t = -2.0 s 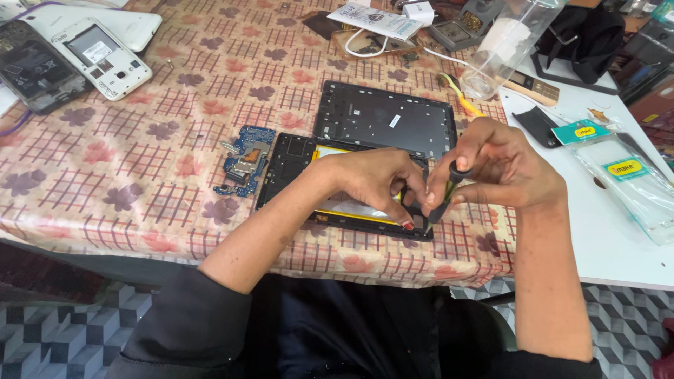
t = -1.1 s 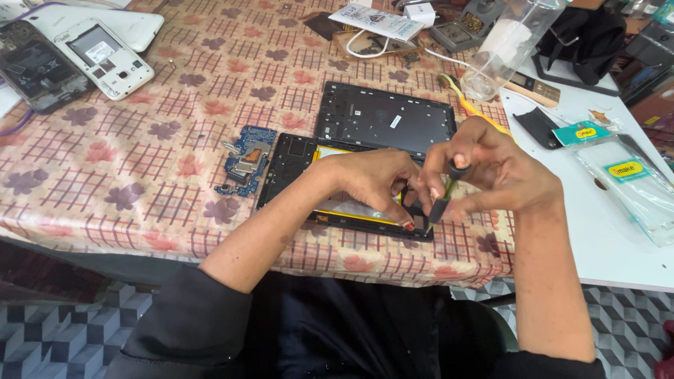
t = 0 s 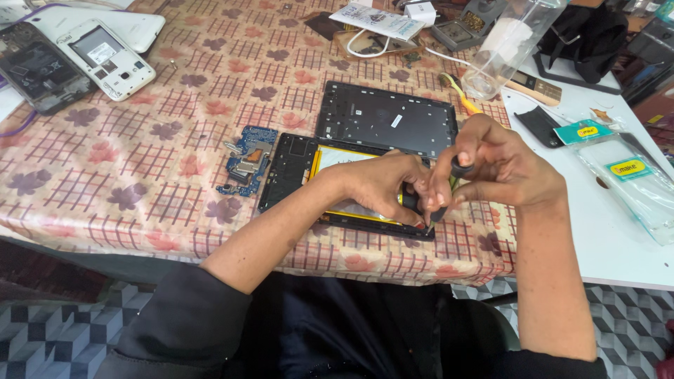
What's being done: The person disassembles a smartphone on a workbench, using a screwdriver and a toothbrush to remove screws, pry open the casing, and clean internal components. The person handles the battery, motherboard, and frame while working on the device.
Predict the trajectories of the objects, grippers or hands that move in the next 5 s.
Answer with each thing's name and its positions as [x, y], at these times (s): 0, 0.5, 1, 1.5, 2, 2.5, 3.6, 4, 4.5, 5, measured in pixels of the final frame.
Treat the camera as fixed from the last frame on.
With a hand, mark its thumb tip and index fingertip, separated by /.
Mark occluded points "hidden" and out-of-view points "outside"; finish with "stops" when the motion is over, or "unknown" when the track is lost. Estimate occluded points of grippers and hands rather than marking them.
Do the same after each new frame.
black and green screwdriver: [449, 191] [448, 187] [444, 184] [441, 179] [523, 81] [492, 100] [454, 118] [450, 136] [445, 148] [440, 153]
left hand: [420, 231]/[427, 216] [415, 235]/[422, 227] [418, 242]/[423, 228] [422, 243]/[425, 226] [430, 233]/[434, 230] [379, 119]/[401, 98] [402, 220]/[407, 162] [409, 198]/[406, 163] [408, 187]/[406, 165] [407, 189]/[408, 174]
right hand: [458, 198]/[468, 158] [454, 195]/[467, 148] [459, 200]/[463, 149] [449, 183]/[459, 137] [537, 79]/[569, 55] [506, 94]/[547, 60] [450, 109]/[484, 68] [443, 137]/[476, 97] [435, 156]/[476, 112] [446, 171]/[472, 118]

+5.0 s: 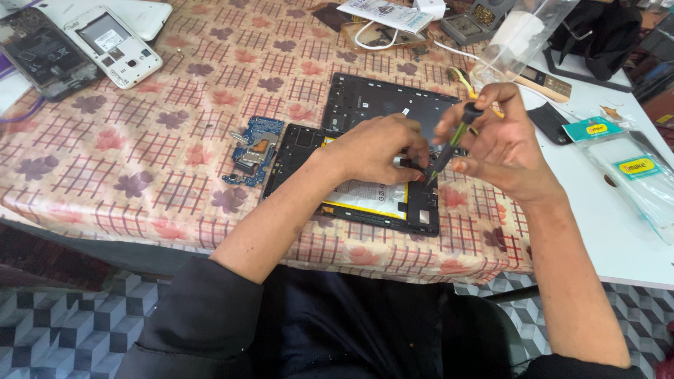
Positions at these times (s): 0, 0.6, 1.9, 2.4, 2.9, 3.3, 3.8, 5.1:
black and green screwdriver: [452, 144] [458, 139] [455, 137] [458, 134] [470, 120] [495, 100] [454, 143] [452, 140]
left hand: [416, 181]/[417, 166] [419, 202]/[422, 175] [414, 187]/[422, 177] [416, 188]/[422, 179] [420, 178]/[419, 172] [405, 116]/[409, 106] [402, 134]/[402, 129] [407, 153]/[406, 149]
right hand: [458, 163]/[485, 109] [455, 142]/[488, 90] [460, 142]/[486, 95] [460, 139]/[490, 92] [473, 124]/[515, 79] [492, 106]/[544, 69] [437, 146]/[436, 108] [446, 144]/[438, 103]

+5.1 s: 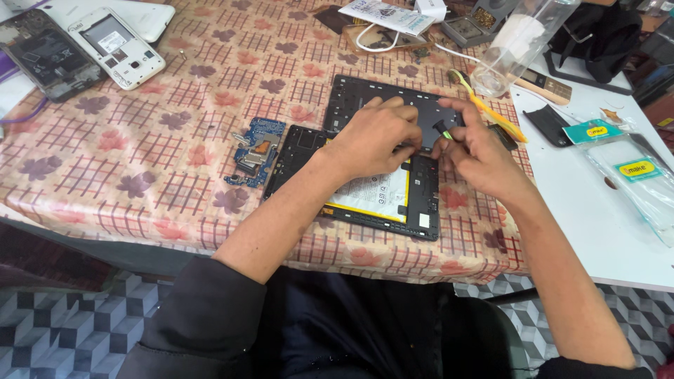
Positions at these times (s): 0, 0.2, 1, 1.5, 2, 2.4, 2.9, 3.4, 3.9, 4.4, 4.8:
black and green screwdriver: [453, 142] [453, 142] [497, 124] [499, 133] [483, 153] [487, 157] stops
yellow toothbrush: [485, 108] [485, 108] [485, 108] [485, 108] [485, 108] [485, 108] [512, 94] [493, 147] [508, 140] [506, 140] [523, 115]
black plastic speaker cover: [423, 195] [424, 195] [481, 171] [482, 201] stops
small narrow blue circuit board: hidden hidden [433, 190] [433, 190] [433, 190] [433, 190] [433, 190] [433, 190] [433, 190] [430, 198] [427, 203]
left hand: [408, 154]/[408, 151] [421, 190]/[417, 160] [436, 139]/[415, 136] [416, 169]/[414, 148] [413, 192]/[406, 164] [412, 203]/[415, 161] [409, 173]/[413, 163] [410, 176]/[410, 171] [421, 192]/[428, 184] [426, 190]/[431, 188] [420, 197]/[420, 195]
right hand: [447, 146]/[439, 105] [446, 149]/[440, 109] [481, 122]/[477, 85] [491, 146]/[468, 110] [478, 154]/[485, 102] [511, 134]/[510, 104] [521, 129]/[523, 105] [516, 156]/[508, 142] [515, 150]/[512, 137] [514, 150]/[510, 138] [533, 130]/[531, 128]

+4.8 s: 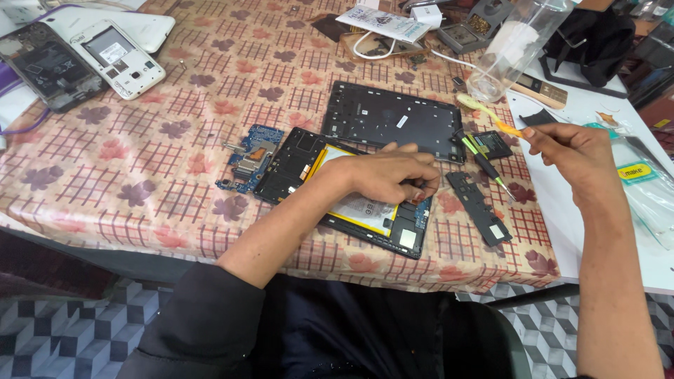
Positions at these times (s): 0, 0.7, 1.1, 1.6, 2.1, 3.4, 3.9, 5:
yellow toothbrush: [505, 127] [512, 139] [512, 140] [512, 137] [511, 137] [513, 138] [517, 139] [500, 175]
small narrow blue circuit board: [423, 210] [425, 202] [422, 203] [429, 182] [429, 182] [447, 187] [461, 203] [432, 188]
left hand: [417, 204]/[417, 201] [413, 215]/[425, 196] [410, 221]/[431, 200] [410, 211]/[414, 203] [405, 211]/[409, 205] [429, 203]/[443, 184] [461, 247]/[458, 234] [434, 216]/[444, 167]
right hand: [529, 136]/[527, 134] [521, 153]/[530, 142] [519, 156]/[527, 142] [519, 154]/[526, 141] [517, 156]/[526, 141] [519, 153]/[522, 140] [524, 156]/[526, 140] [505, 179]/[505, 176]

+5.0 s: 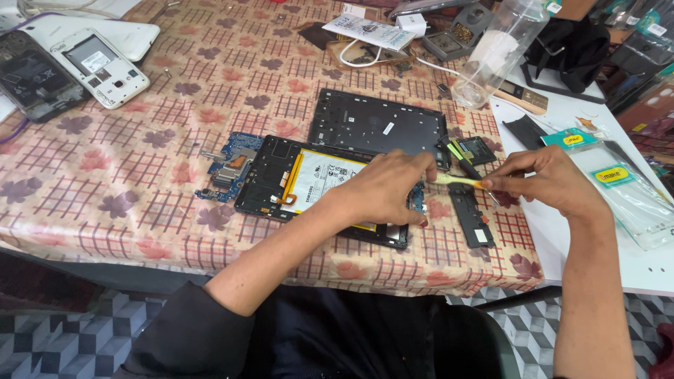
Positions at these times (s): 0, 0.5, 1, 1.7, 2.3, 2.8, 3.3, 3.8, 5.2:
small narrow blue circuit board: [417, 197] [423, 197] [427, 197] [425, 196] [426, 195] [425, 196] [420, 196] [422, 194] [435, 194]
left hand: [420, 224]/[429, 176] [424, 226]/[434, 159] [422, 225]/[434, 156] [428, 228]/[434, 157] [426, 230]/[433, 157] [426, 229]/[434, 157] [427, 230]/[433, 156] [426, 226]/[433, 148] [432, 226]/[433, 144]
right hand: [489, 186]/[490, 183] [491, 188]/[487, 183] [485, 188]/[481, 179] [488, 187]/[484, 181] [487, 181]/[487, 175] [486, 183]/[484, 177] [478, 182]/[477, 173] [485, 183]/[483, 171] [484, 183]/[482, 176]

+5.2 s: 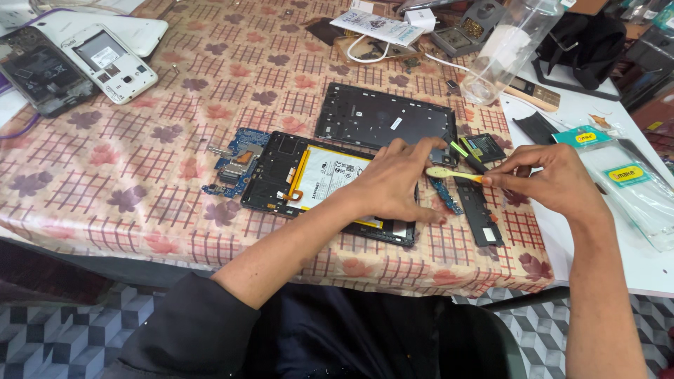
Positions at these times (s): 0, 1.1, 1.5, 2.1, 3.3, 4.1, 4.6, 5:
yellow toothbrush: [483, 180] [488, 177] [484, 191] [488, 209] [490, 213] [496, 185] [493, 186] [490, 188]
left hand: [439, 224]/[441, 142] [432, 221]/[439, 147] [435, 220]/[440, 148] [424, 209]/[437, 179] [426, 210]/[433, 186] [430, 205]/[437, 182] [442, 222]/[455, 157] [436, 231]/[455, 152]
right hand: [492, 182]/[490, 174] [501, 180]/[499, 170] [497, 193]/[489, 185] [502, 209]/[493, 203] [499, 209]/[497, 208] [507, 185]/[505, 183] stops

